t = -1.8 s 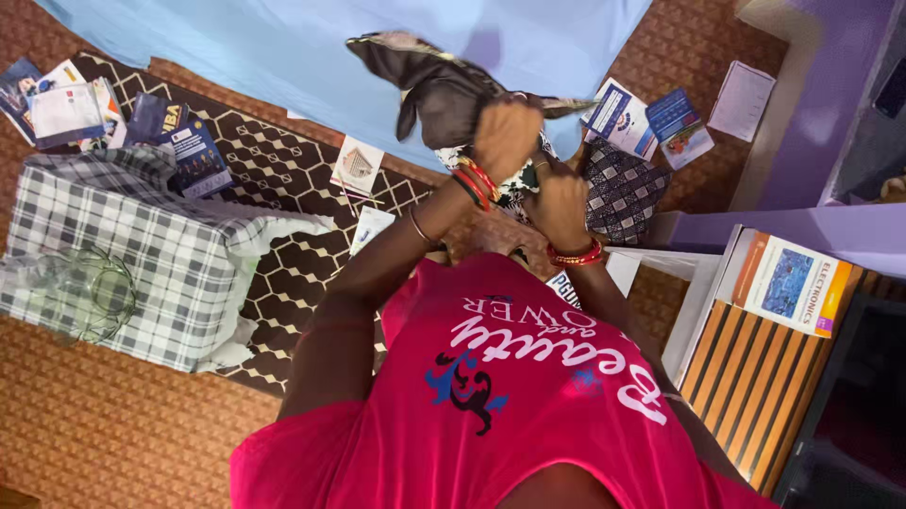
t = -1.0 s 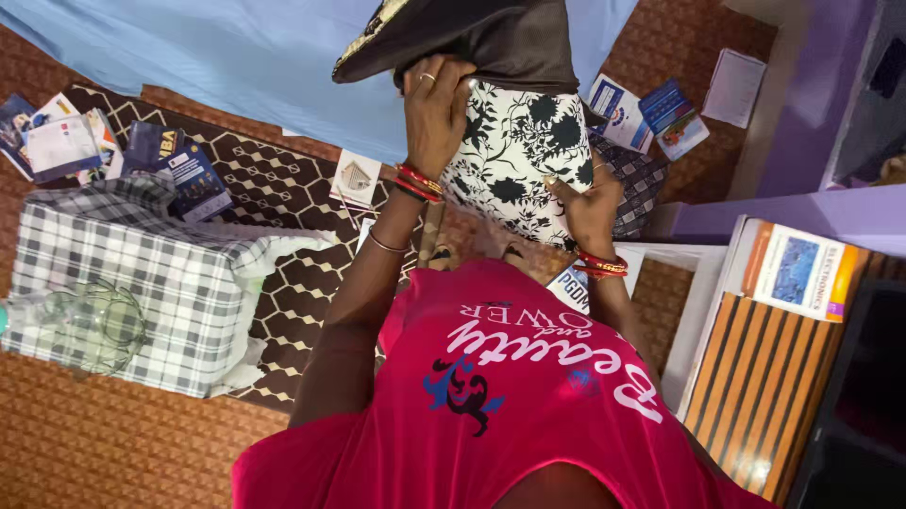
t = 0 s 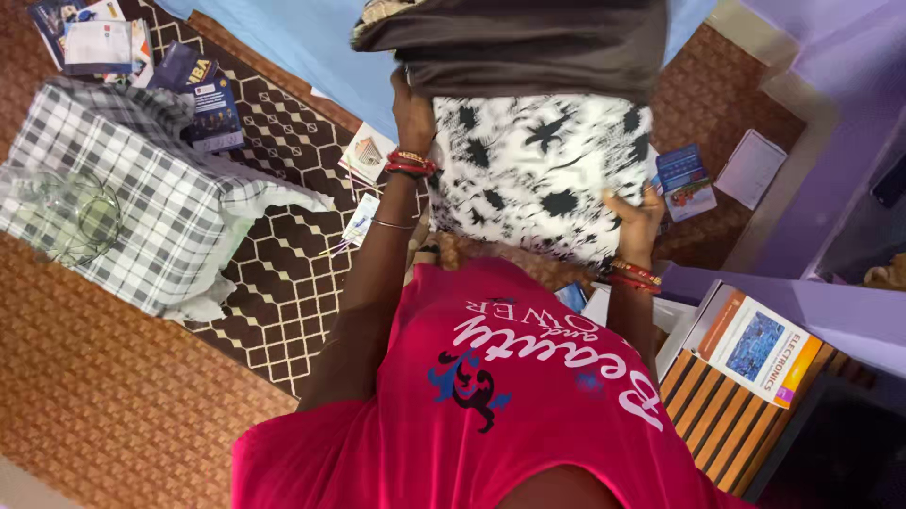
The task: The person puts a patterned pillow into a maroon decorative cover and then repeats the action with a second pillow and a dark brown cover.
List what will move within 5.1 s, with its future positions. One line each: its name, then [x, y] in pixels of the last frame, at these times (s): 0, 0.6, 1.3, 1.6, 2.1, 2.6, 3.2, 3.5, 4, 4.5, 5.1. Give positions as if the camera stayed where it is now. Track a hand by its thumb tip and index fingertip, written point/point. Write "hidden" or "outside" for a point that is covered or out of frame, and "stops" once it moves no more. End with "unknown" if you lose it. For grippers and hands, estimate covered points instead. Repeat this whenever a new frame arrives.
black-and-white floral pillow: [541, 167] [505, 160] [548, 120] [563, 138] [558, 144] [566, 140] [570, 138] [564, 144] [561, 145] [556, 146] [546, 163]
dark brown cushion cover with gold leaf: [524, 49] [494, 31] [443, 36] [438, 63] [454, 52] [475, 54] [453, 55] [480, 32] [477, 34] [458, 78] [468, 121]
left hand: [416, 70]/[398, 59] [428, 47]/[417, 58] [470, 31]/[455, 21] [511, 73]/[497, 40] [468, 77]/[476, 66] [457, 102]/[458, 96] [469, 111]/[502, 76] [470, 69]/[481, 48] [486, 70]/[492, 60] [456, 48]/[458, 45] [469, 89]/[469, 83]
right hand: [611, 193]/[623, 167] [593, 176]/[593, 156] [555, 193]/[604, 155] [579, 164]/[620, 149] [592, 153]/[619, 147] [604, 147]/[634, 138] [630, 139]/[653, 128] [610, 142]/[633, 138] [596, 152]/[619, 144] [590, 168]/[612, 164] [576, 173]/[603, 161]

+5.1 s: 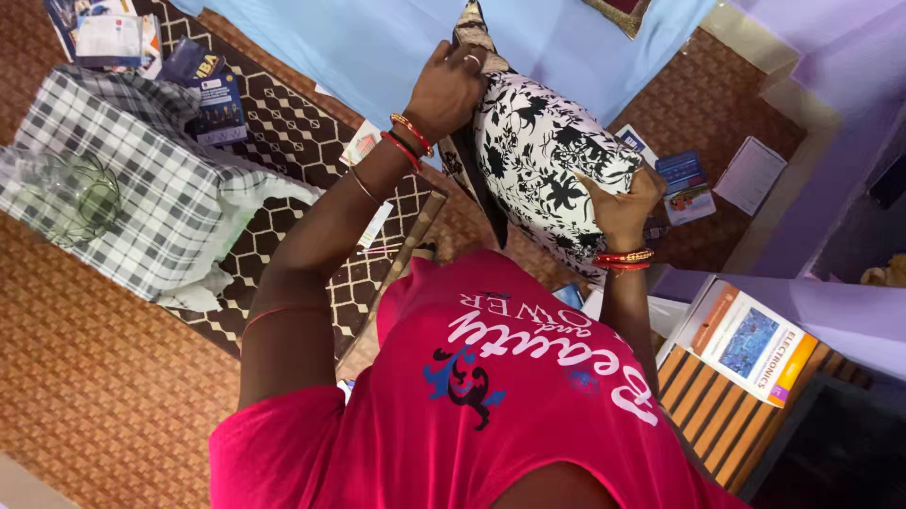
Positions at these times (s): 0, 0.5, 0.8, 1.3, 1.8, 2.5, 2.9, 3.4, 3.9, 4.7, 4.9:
black-and-white floral pillow: [549, 163] [527, 170] [516, 184] [488, 175] [469, 186] [477, 165] [474, 82] [430, 86] [337, 49] [336, 38] [341, 29]
dark brown cushion cover with gold leaf: [470, 120] [436, 141] [440, 168] [400, 150] [374, 110] [358, 50] outside outside [204, 38] outside outside
left hand: [472, 87]/[472, 81] [441, 92]/[450, 79] [438, 130]/[440, 124] [403, 100]/[402, 98] [433, 124]/[430, 118] [481, 87]/[477, 58] [386, 92]/[343, 46] [354, 114]/[337, 78] [277, 5]/outside [200, 17]/outside [205, 21]/[178, 4]
right hand: [578, 173]/[606, 160] [569, 190]/[588, 176] [555, 188]/[575, 163] [542, 193]/[552, 168] [500, 196]/[488, 159] [457, 136]/[473, 63] [524, 14]/outside outside [369, 57]/[364, 54] [377, 85]/[359, 61] [353, 117]/[359, 83]

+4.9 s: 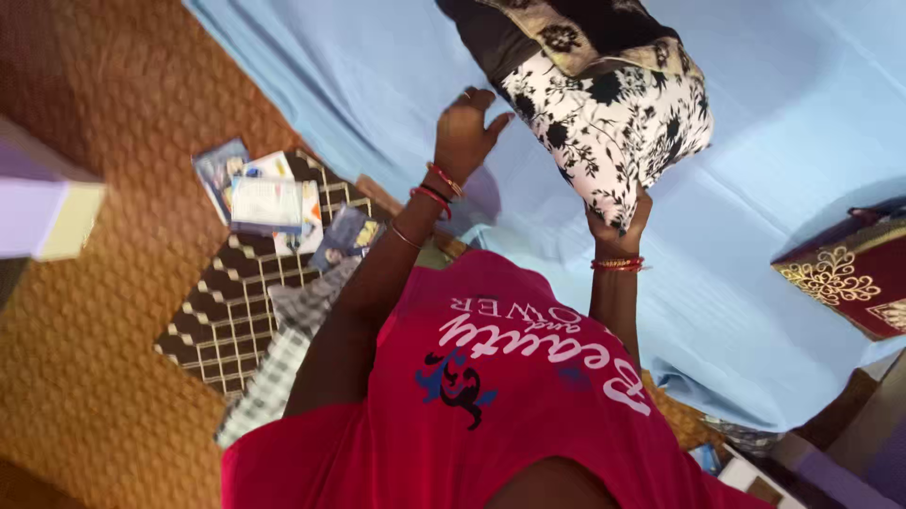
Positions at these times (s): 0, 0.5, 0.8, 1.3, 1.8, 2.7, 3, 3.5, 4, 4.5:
black-and-white floral pillow: [609, 124] [622, 151] [652, 169] [720, 182] [717, 190] [601, 108] [584, 162] [589, 201] [592, 230] [586, 260]
dark brown cushion cover with gold leaf: [573, 31] [622, 58] [656, 70] [693, 88] [626, 103] [599, 4] [543, 47] [601, 120] [626, 128] [637, 176]
left hand: [505, 114]/[490, 102] [511, 81]/[506, 72] [545, 143]/[545, 133] [568, 127]/[576, 93] [621, 208]/[637, 186] outside [626, 86]/[630, 78] [616, 219]/[656, 188] [581, 180]/[606, 161] [569, 239]/[582, 225]
right hand: [600, 192]/[608, 167] [624, 211]/[612, 185] [623, 209]/[613, 182] [632, 218]/[658, 198] [588, 210]/[617, 196] [557, 180]/[617, 162] [535, 171]/[624, 151] [631, 204]/[651, 213] [640, 250]/[643, 239] [605, 243]/[614, 237]

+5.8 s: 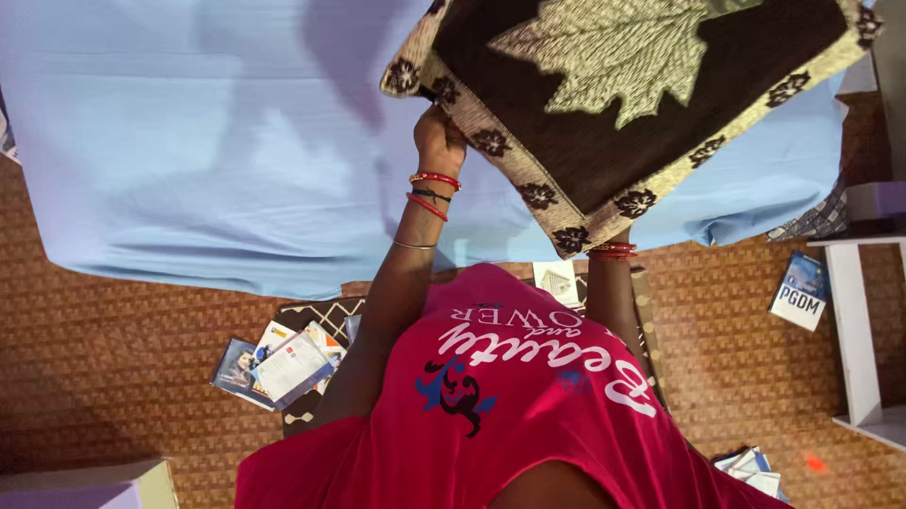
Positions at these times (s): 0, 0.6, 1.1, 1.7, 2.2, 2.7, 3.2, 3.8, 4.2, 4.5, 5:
black-and-white floral pillow: hidden hidden hidden hidden [572, 198] [559, 135] [567, 148] hidden hidden hidden hidden
dark brown cushion cover with gold leaf: [616, 85] [627, 91] [611, 93] [607, 99] [607, 88] [535, 131] [536, 144] [526, 172] [547, 175] [545, 146] [469, 179]
left hand: [440, 98]/[446, 92] [406, 93]/[416, 83] [410, 79]/[429, 72] [484, 133]/[497, 133] [526, 160]/[521, 144] [532, 193]/[525, 167] [530, 201]/[514, 182] [581, 271]/[583, 247] [460, 224]/[430, 214] [463, 209]/[443, 176] [398, 188]/[385, 156]
right hand: [612, 182]/[612, 173] [632, 182]/[631, 173] [631, 184]/[631, 176] [632, 180]/[632, 172] [613, 155]/[627, 139] [540, 184]/[575, 169] [532, 201]/[574, 176] [552, 211]/[570, 190] [608, 212]/[610, 196] [603, 190]/[623, 158] [522, 141]/[519, 106]

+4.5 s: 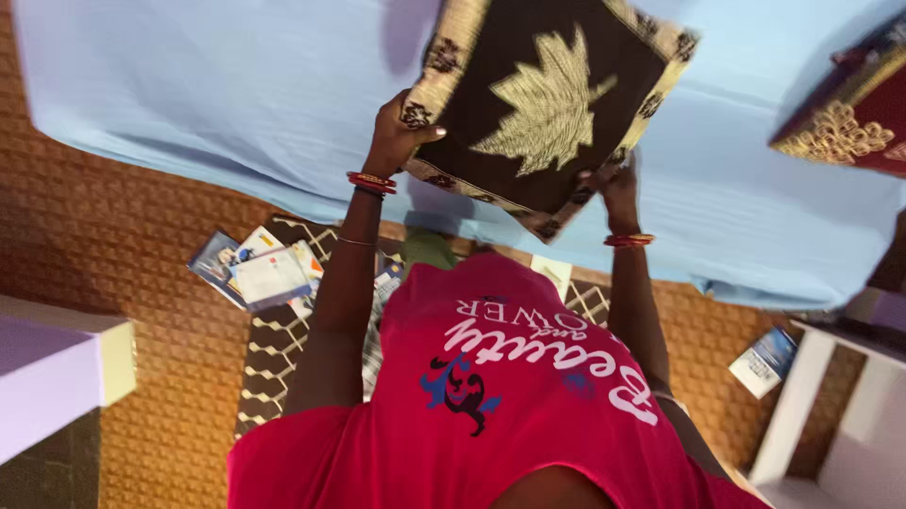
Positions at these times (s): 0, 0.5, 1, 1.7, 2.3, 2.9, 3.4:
dark brown cushion cover with gold leaf: [545, 106] [462, 110] outside outside outside outside outside
left hand: [443, 132]/[436, 95] [387, 86]/[385, 49] unknown
right hand: [585, 174]/[614, 151] [525, 93]/[535, 56] outside outside outside outside [433, 165]/[462, 160]

